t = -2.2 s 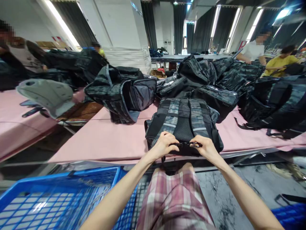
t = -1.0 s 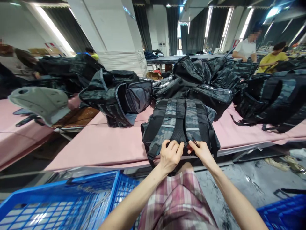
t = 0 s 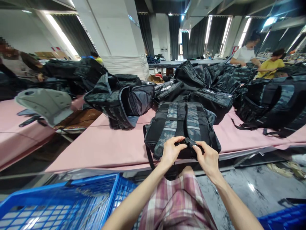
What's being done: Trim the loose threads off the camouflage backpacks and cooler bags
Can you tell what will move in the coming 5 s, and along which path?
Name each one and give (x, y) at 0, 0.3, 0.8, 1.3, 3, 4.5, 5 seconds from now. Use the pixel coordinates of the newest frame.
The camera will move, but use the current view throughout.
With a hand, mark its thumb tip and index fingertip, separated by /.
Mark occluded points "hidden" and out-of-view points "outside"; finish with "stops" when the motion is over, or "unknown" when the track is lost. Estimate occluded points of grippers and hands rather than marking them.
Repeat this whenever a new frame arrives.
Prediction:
camouflage backpack with black padded back: (182, 130) (181, 129) (182, 130) (180, 131) (180, 132) (192, 166) (191, 163)
small thread snips: (199, 148) (197, 146) (202, 146) (199, 157) (200, 164) hidden hidden
left hand: (184, 145)/(185, 139) (184, 145)/(185, 139) (164, 159)/(169, 161) (171, 165)/(175, 164) (166, 167)/(169, 168) unknown
right hand: (196, 146)/(195, 144) (194, 145)/(193, 143) (199, 146)/(199, 144) (194, 157)/(194, 152) (198, 165)/(197, 160) (236, 142)/(228, 143) unknown

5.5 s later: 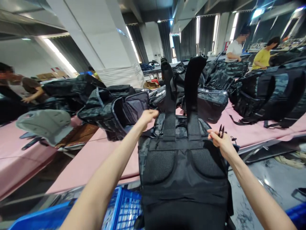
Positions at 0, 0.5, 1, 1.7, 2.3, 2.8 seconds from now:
small thread snips: (221, 132) (212, 142) (212, 145) (212, 145) (206, 144) (183, 142)
left hand: (158, 113)/(158, 113) (171, 134)/(170, 134) (205, 141)/(203, 142) (199, 137)/(198, 144) (171, 156)/(172, 159) (153, 166)/(156, 167)
right hand: (210, 132)/(208, 131) (213, 142)/(213, 141) (213, 144)/(212, 143) (213, 144)/(211, 143) (208, 143)/(207, 142) (181, 142)/(180, 142)

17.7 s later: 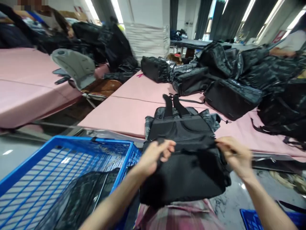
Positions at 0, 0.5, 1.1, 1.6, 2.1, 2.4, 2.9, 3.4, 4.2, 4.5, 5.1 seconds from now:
camouflage backpack with black padded back: (184, 157) (187, 156) (189, 156) (190, 154) stops
small thread snips: (225, 148) (216, 161) (210, 171) (209, 151) (202, 146) (200, 147) (208, 149) (213, 143) (214, 144) (213, 145) (216, 143)
left hand: (168, 139)/(170, 144) (187, 144)/(187, 146) (192, 147)/(188, 156) (192, 137)/(189, 143) (194, 139)/(192, 145) (196, 143)/(194, 149) (196, 145)/(193, 143) (195, 139)/(188, 148) (200, 144)/(194, 150) (201, 145)/(195, 151) (202, 147)/(196, 152)
right hand: (214, 148)/(209, 145) (210, 152)/(202, 149) (214, 157)/(204, 153) (207, 152)/(206, 146) (209, 151)/(206, 148) (206, 152)/(203, 149) (202, 148)/(200, 151) (211, 144)/(210, 139) (212, 144)/(210, 141) (210, 144)/(208, 142) (214, 142)/(212, 140)

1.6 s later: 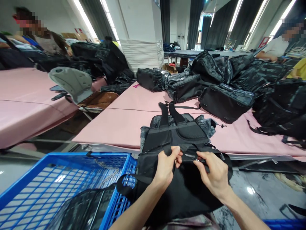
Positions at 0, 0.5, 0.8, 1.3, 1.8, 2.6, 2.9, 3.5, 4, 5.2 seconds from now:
small thread snips: (201, 160) (194, 155) (192, 156) (200, 157) (204, 151) (205, 152) (204, 152) (207, 150) (192, 149) (194, 157)
left hand: (182, 146)/(181, 152) (185, 148)/(184, 155) (187, 152)/(186, 159) (187, 154)/(186, 152) (186, 148)/(180, 157) (191, 153)/(187, 160) (193, 154)/(188, 161) (194, 156)/(188, 162) (187, 152)/(191, 161) (177, 157)/(181, 155)
right hand: (199, 160)/(197, 154) (201, 159)/(198, 156) (198, 160)/(195, 157) (194, 156)/(193, 160) (203, 151)/(201, 147) (203, 151)/(201, 149) (202, 152)/(200, 150) (206, 150)/(203, 148) (188, 149)/(186, 148) (187, 158)/(189, 156)

